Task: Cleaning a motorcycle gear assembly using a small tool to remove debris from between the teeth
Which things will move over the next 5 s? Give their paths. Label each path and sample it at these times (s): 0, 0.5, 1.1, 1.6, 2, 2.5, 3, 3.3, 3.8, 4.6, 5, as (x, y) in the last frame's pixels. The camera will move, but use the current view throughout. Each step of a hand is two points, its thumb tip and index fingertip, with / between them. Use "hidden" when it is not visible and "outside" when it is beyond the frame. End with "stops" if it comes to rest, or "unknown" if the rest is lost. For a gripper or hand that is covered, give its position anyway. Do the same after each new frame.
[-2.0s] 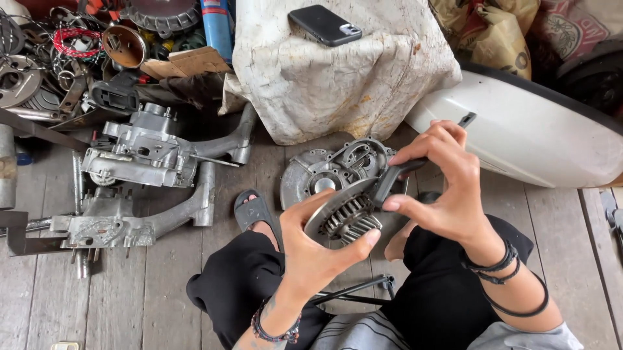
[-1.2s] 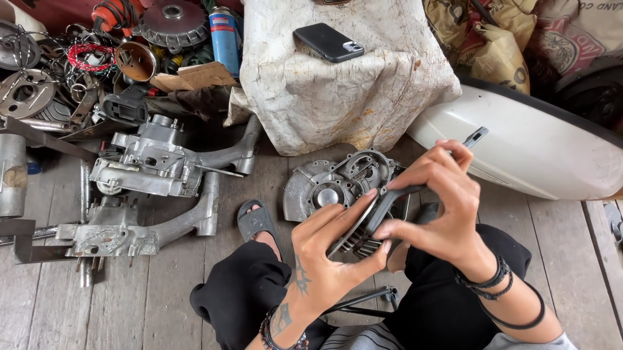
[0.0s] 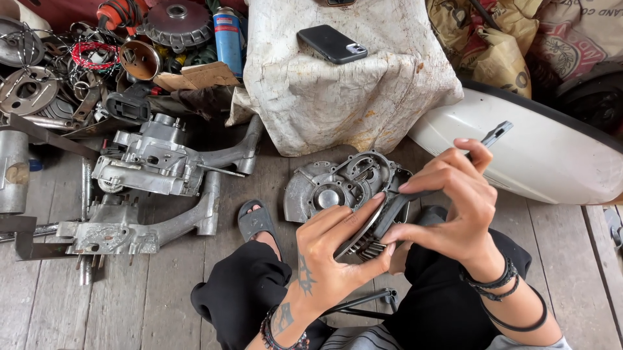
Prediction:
metal gear assembly with disc: (365, 237) (367, 237) (365, 239) (364, 239) (365, 238) (364, 237) (363, 238) (361, 238) (353, 224) (348, 223) (347, 213)
dark gray toothbrush: (422, 192) (424, 197) (424, 196) (429, 198) (437, 188) (435, 188) (434, 188) (449, 175) (444, 176) (432, 180) (454, 166)
left hand: (392, 235)/(380, 197) (398, 240)/(381, 200) (393, 238)/(379, 199) (389, 235)/(379, 200) (392, 237)/(378, 199) (392, 237)/(378, 199) (390, 237)/(377, 197) (388, 256)/(383, 205) (370, 240)/(367, 208) (378, 241)/(371, 200) (302, 207)/(352, 181)
right hand: (381, 239)/(407, 191) (381, 245)/(406, 198) (381, 240)/(408, 195) (381, 239)/(411, 195) (387, 227)/(424, 186) (385, 227)/(421, 187) (385, 225)/(420, 187) (404, 211)/(435, 171) (423, 204)/(429, 173) (384, 207)/(410, 178) (446, 173)/(430, 160)

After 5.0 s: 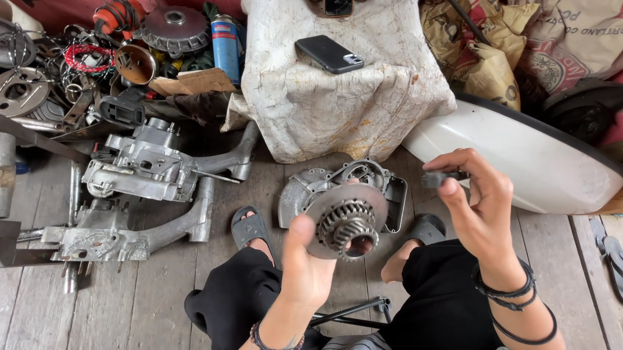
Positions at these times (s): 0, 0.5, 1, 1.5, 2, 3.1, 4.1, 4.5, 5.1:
metal gear assembly with disc: (347, 222) (325, 207) (323, 216) (325, 212) (324, 213) (328, 212) (325, 213) (327, 212) (329, 203)
dark gray toothbrush: (452, 176) (406, 206) (397, 217) (397, 217) (400, 208) (400, 206) (390, 216) stops
left hand: (303, 215)/(351, 189) (259, 195)/(320, 165) (273, 218)/(307, 185) (274, 219)/(321, 179) (275, 214)/(309, 184) (280, 209)/(311, 183) (281, 212)/(308, 183) (281, 211)/(308, 182) (282, 220)/(341, 222)
right hand: (445, 183)/(428, 169) (396, 214)/(387, 196) (370, 247)/(380, 215) (365, 243)/(384, 220) (369, 229)/(390, 209) (357, 235)/(379, 217) (349, 243)/(375, 226) (359, 231)/(382, 213) (355, 239)/(383, 219)

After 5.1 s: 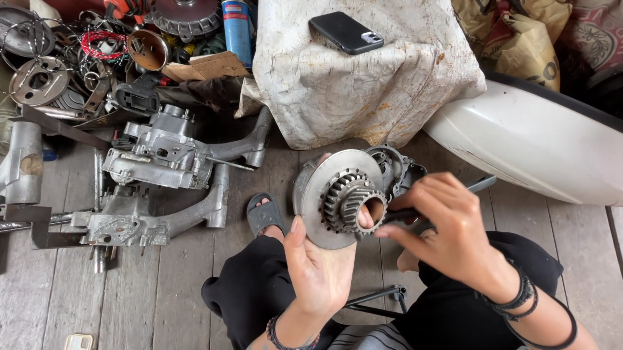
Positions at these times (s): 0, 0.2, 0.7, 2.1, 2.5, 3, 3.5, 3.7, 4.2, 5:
dark gray toothbrush: (413, 211) (414, 211) (404, 214) (394, 222) (402, 213) (398, 219) (396, 220) (404, 210) (402, 214) (396, 219)
left hand: (295, 216)/(357, 219) (297, 221)/(362, 215) (295, 217)/(330, 175) (279, 225)/(353, 215) (286, 221)/(342, 208) (289, 220)/(346, 206) (285, 221)/(344, 208) (286, 220)/(348, 217) (288, 225)/(337, 185) (287, 222)/(340, 194)
right hand: (371, 236)/(403, 215) (377, 231)/(401, 213) (370, 244)/(395, 213) (359, 253)/(385, 223) (368, 237)/(395, 214) (361, 250)/(392, 220) (361, 248)/(387, 218) (368, 235)/(395, 210) (371, 239)/(395, 214) (362, 248)/(389, 219)

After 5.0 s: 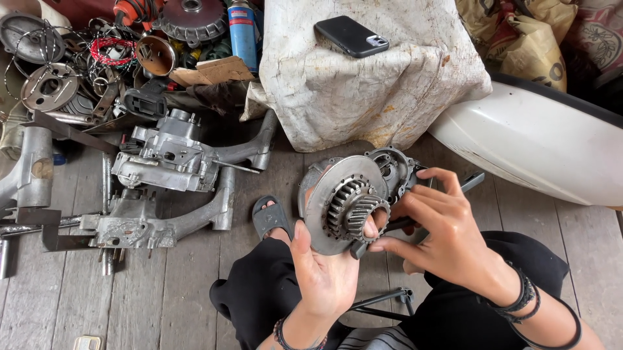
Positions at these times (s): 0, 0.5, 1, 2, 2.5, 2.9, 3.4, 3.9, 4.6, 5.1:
metal gear assembly with disc: (348, 205) (350, 201) (354, 198) (354, 206) (356, 203) (363, 206) (355, 203) (354, 202) (352, 203) (358, 203)
dark gray toothbrush: (403, 221) (415, 211) (425, 205) (405, 224) (407, 233) (410, 235) (411, 238) (403, 244) (410, 233) (409, 236)
left hand: (295, 224)/(348, 196) (302, 222)/(349, 195) (311, 227)/(342, 177) (306, 235)/(374, 233) (305, 228)/(379, 230) (315, 230)/(384, 231) (301, 229)/(373, 235) (304, 224)/(371, 227) (302, 225)/(365, 224) (305, 222)/(352, 191)
right hand: (369, 249)/(396, 220) (377, 240)/(407, 212) (385, 229)/(413, 207) (372, 255)/(402, 226) (370, 253)/(399, 232) (374, 246)/(398, 237) (369, 257)/(397, 235) (364, 259)/(388, 235) (372, 248)/(397, 227) (369, 257)/(384, 225)

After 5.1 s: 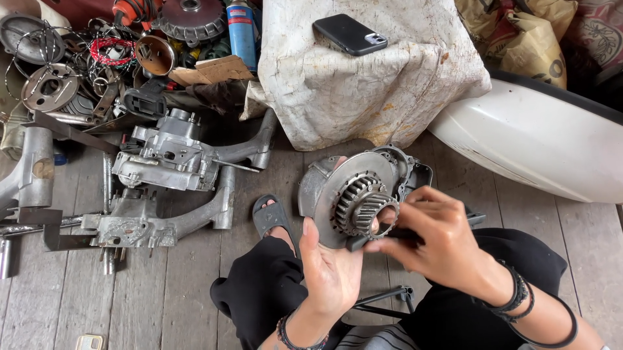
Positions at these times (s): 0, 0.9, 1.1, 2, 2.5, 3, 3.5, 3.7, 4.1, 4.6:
dark gray toothbrush: (407, 233) (403, 228) (402, 226) (390, 238) (375, 259) (381, 261) (376, 258) stops
left hand: (303, 220)/(350, 189) (306, 218)/(361, 201) (303, 216)/(336, 172) (323, 245)/(342, 173) (306, 245)/(340, 173) (313, 252)/(344, 170) (302, 243)/(336, 170) (307, 247)/(341, 168) (309, 245)/(343, 168) (300, 234)/(335, 170)
right hand: (367, 254)/(382, 223) (367, 247)/(389, 223) (365, 244)/(384, 218) (364, 252)/(380, 244) (364, 264)/(372, 275) (368, 264)/(380, 278) (361, 260)/(382, 273) (365, 258)/(381, 273) (363, 262)/(385, 277) (363, 260)/(387, 273)

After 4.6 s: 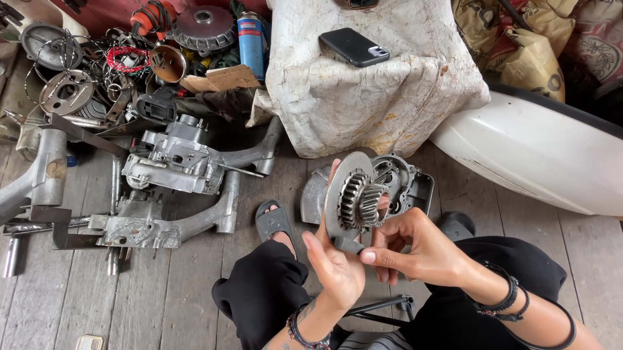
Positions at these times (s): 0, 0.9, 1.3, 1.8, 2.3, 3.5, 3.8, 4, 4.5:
metal gear assembly with disc: (354, 199) (369, 204) (367, 204) (364, 203) (366, 202) (367, 200) (363, 199) (370, 203) (345, 198)
dark gray toothbrush: (373, 256) (378, 255) (379, 254) (378, 254) (379, 254) (384, 250) (382, 252) (385, 251) (380, 248)
left hand: (302, 229)/(336, 171) (311, 240)/(351, 173) (314, 242)/(353, 173) (311, 237)/(347, 171) (324, 226)/(349, 171) (321, 237)/(348, 168) (316, 233)/(343, 166) (325, 238)/(352, 170) (304, 222)/(354, 196)

